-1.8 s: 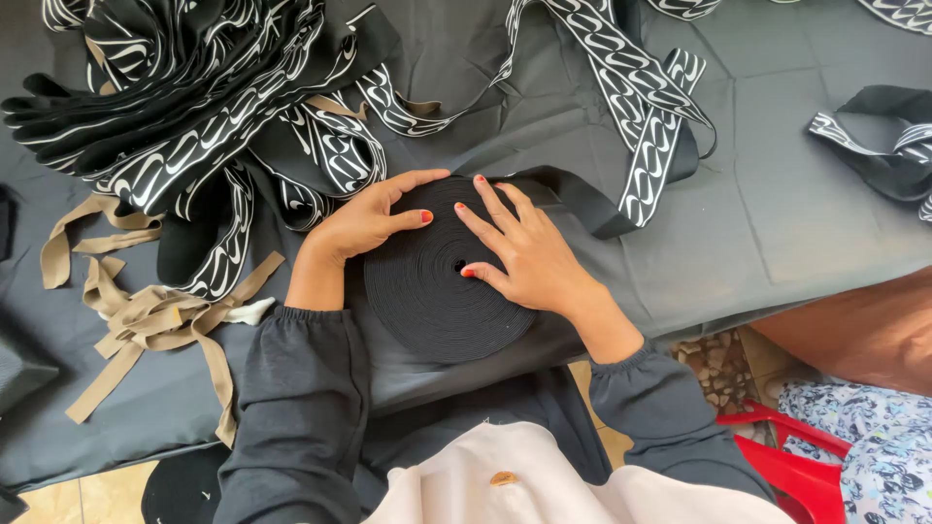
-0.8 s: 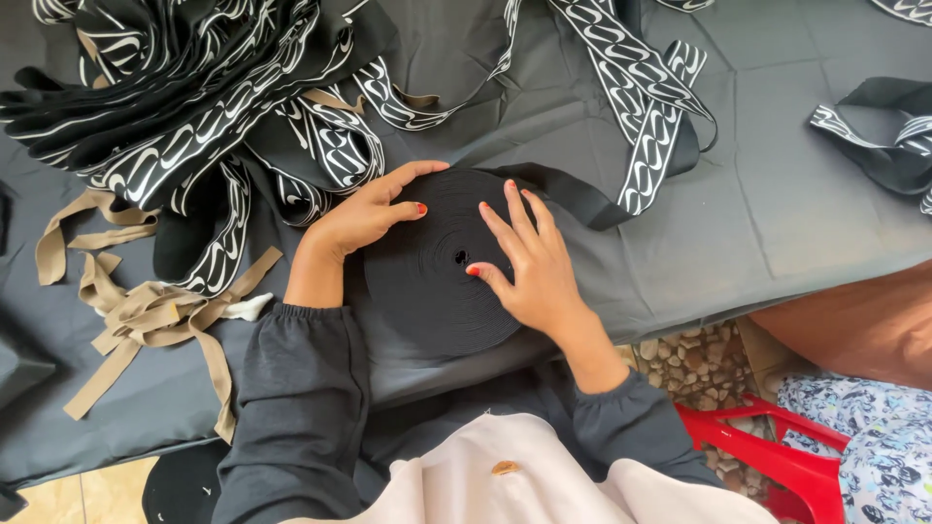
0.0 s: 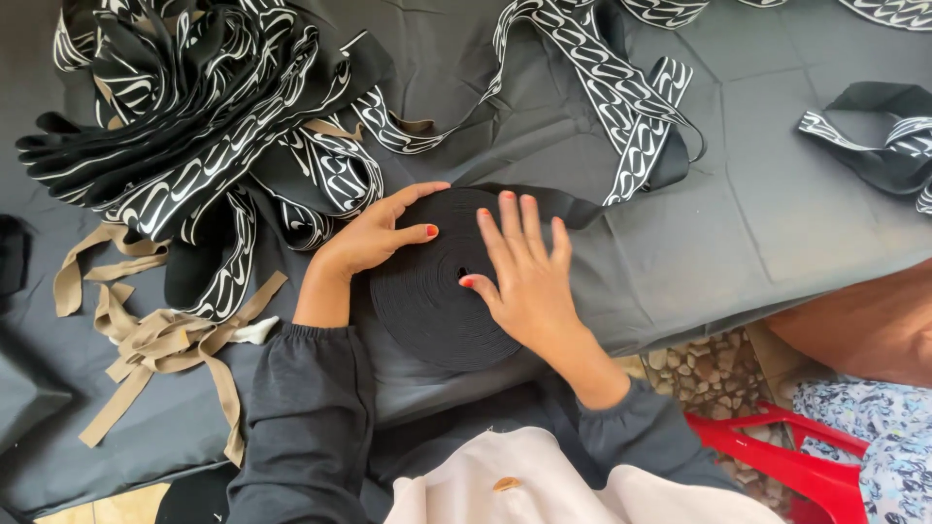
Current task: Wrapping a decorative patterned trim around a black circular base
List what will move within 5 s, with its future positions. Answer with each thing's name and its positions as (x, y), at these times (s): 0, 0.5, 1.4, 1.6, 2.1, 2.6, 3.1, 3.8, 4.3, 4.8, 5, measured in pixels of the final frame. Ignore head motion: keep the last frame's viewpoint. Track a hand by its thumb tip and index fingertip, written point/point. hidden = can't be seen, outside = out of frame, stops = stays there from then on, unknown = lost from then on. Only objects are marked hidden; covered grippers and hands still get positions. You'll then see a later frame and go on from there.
long black-and-white patterned trim: (612, 87) (612, 94) (600, 98) (600, 93) (603, 93) (603, 93) (610, 89) (609, 99) (600, 99) stops
left hand: (439, 233)/(449, 187) (440, 236)/(451, 190) (438, 233)/(455, 193) (428, 226)/(447, 195) (432, 215)/(448, 187) (431, 214)/(444, 186) (432, 216)/(447, 187) (432, 218)/(451, 187) (447, 247)/(464, 206) stops
right hand: (465, 281)/(484, 213) (470, 289)/(468, 224) (472, 297)/(493, 243) (465, 302)/(476, 239) (427, 268)/(435, 196) (442, 285)/(459, 209) (429, 342)/(437, 247) (478, 280)/(515, 225) (471, 290)/(470, 216) (438, 335)/(458, 244) (423, 385)/(418, 300)

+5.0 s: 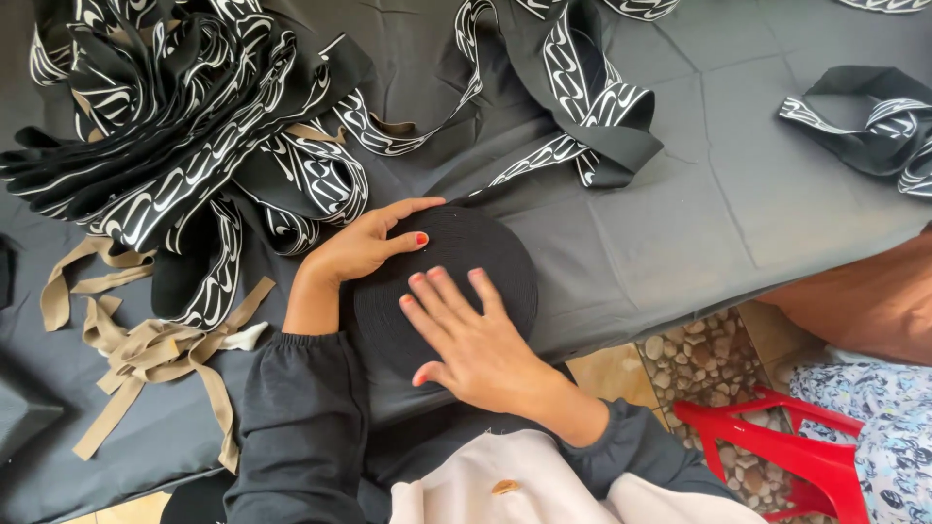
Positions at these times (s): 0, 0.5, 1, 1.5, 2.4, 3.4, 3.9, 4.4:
long black-and-white patterned trim: (569, 90) (571, 89) (565, 94) (569, 94) (597, 104) (614, 62) (620, 83) (610, 75)
right hand: (413, 385)/(405, 300) (469, 288)/(481, 226) (450, 278)/(466, 201) (466, 248)/(468, 203) (714, 119)/(737, 123) (581, 161)/(612, 132) (621, 207)/(633, 145) (459, 286)/(486, 215)

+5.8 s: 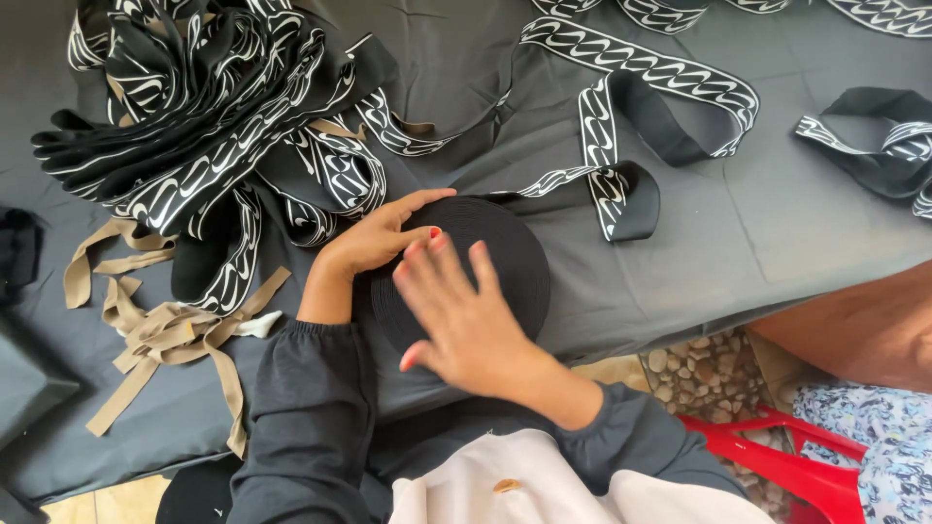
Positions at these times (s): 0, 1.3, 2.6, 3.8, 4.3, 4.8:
long black-and-white patterned trim: (633, 73) (632, 67) (625, 64) (650, 79) (694, 102) (704, 86)
left hand: (441, 236)/(455, 196) (435, 234)/(458, 199) (437, 225)/(456, 188) (433, 226)/(452, 191) stops
right hand: (399, 367)/(397, 270) (438, 331)/(448, 246) (453, 304)/(444, 216) (571, 219)/(586, 229) (651, 263)/(662, 233) (534, 220)/(517, 208)

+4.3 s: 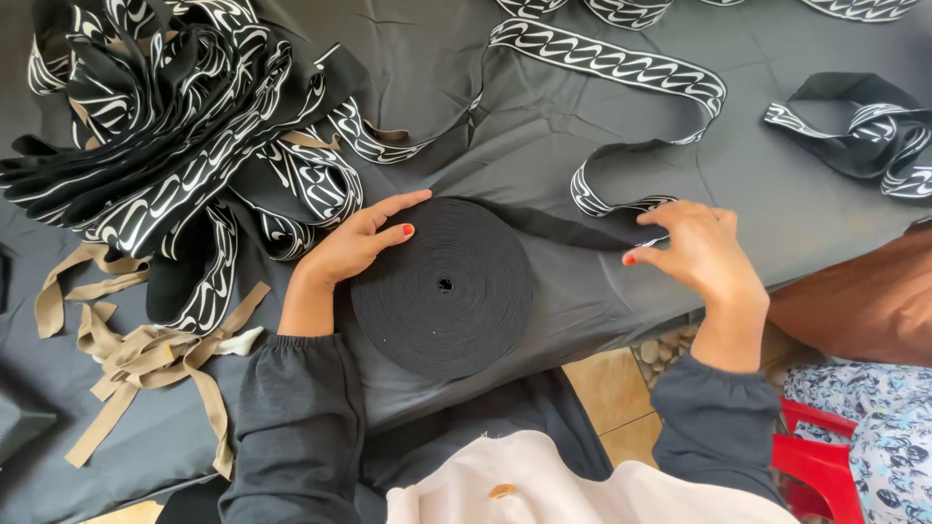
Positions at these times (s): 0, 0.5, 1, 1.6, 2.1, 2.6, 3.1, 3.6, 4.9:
black circular roll: (443, 287) (444, 287) (443, 285) (444, 283) (438, 279) (443, 270) (442, 268) (444, 267) (442, 282)
long black-and-white patterned trim: (663, 95) (669, 78) (668, 78) (677, 76) (668, 74) stops
left hand: (410, 231)/(428, 194) (407, 226)/(428, 194) (408, 224)/(430, 194) (407, 222)/(430, 193) (406, 225)/(423, 186) (409, 227)/(415, 179) (409, 228)/(415, 179) (408, 226)/(414, 179) (403, 225)/(417, 194)
right hand: (631, 255)/(640, 224) (514, 220)/(496, 208) (529, 263)/(533, 218) (386, 397)/(395, 306) (417, 387)/(391, 331) (418, 337)/(412, 250) (430, 244)/(445, 180) (425, 268)/(440, 195) (415, 265)/(416, 199)

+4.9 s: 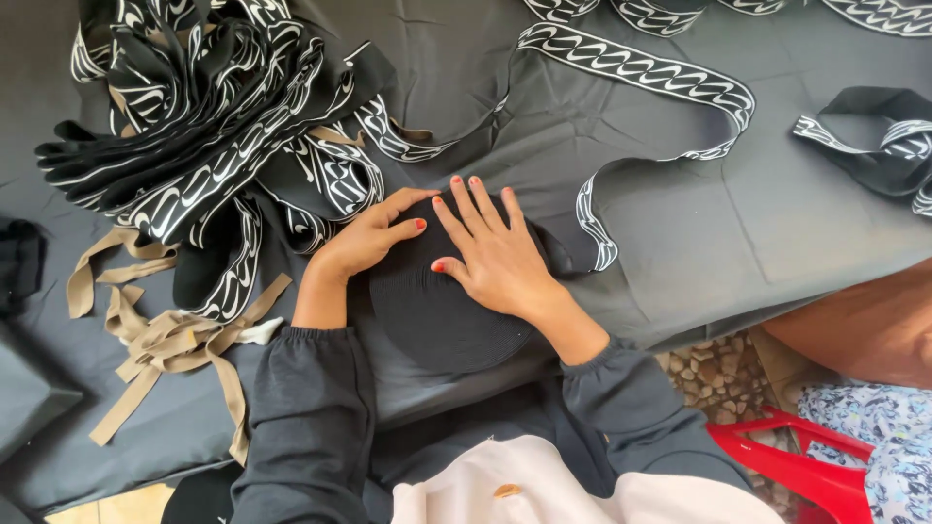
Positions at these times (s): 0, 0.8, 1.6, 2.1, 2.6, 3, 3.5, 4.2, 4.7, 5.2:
left hand: (423, 225)/(438, 194) (420, 225)/(441, 187) (424, 231)/(437, 183) (426, 233)/(437, 185) (425, 233)/(437, 186) (422, 230)/(434, 182) (423, 230)/(437, 182) (425, 236)/(439, 197) (427, 237)/(445, 197) (444, 242)/(441, 198)
right hand: (433, 265)/(437, 199) (401, 388)/(387, 304) (443, 286)/(452, 201) (449, 241)/(473, 160) (460, 260)/(480, 196) (401, 381)/(404, 273) (462, 398)/(405, 322) (450, 288)/(441, 222) (419, 339)/(418, 264) (452, 306)/(472, 241)

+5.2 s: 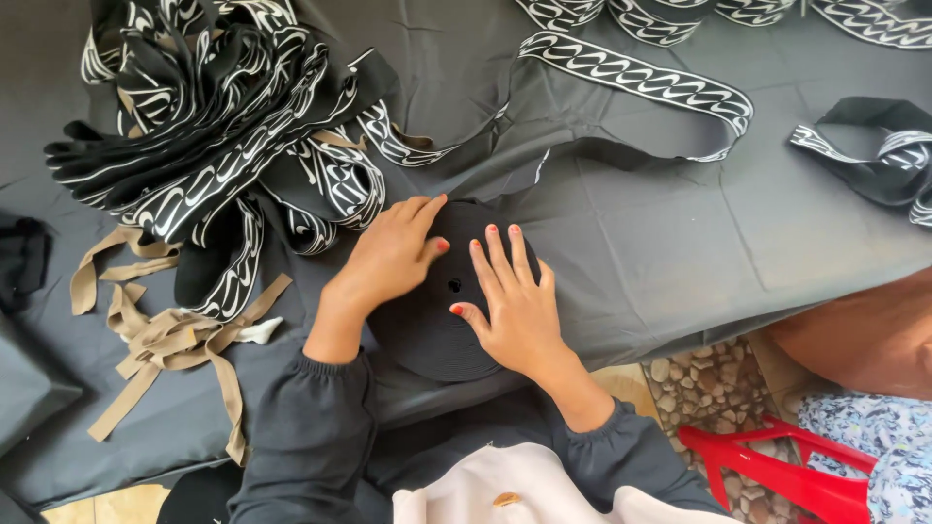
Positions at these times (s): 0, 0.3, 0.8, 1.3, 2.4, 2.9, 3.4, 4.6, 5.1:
black circular roll: (454, 288) (447, 289) (449, 292) (451, 294) (450, 292) (448, 292) (447, 292) (432, 264) (434, 264)
long black-and-white patterned trim: (695, 92) (697, 93) (697, 100) (689, 103) (681, 93) (683, 103) (657, 101) (643, 95) (650, 95)
left hand: (445, 244)/(443, 201) (433, 267)/(395, 214) (421, 283)/(411, 211) (473, 252)/(466, 205) (472, 247)/(463, 203) (470, 245)/(472, 208) (467, 243)/(471, 202) (484, 238)/(465, 190) (508, 237)/(492, 189)
right hand: (452, 308)/(473, 244) (454, 310)/(443, 242) (464, 279)/(459, 247) (495, 237)/(484, 202) (501, 210)/(497, 207) (535, 247)/(510, 233) (510, 381)/(518, 261) (515, 301)/(527, 226) (513, 306)/(522, 233)

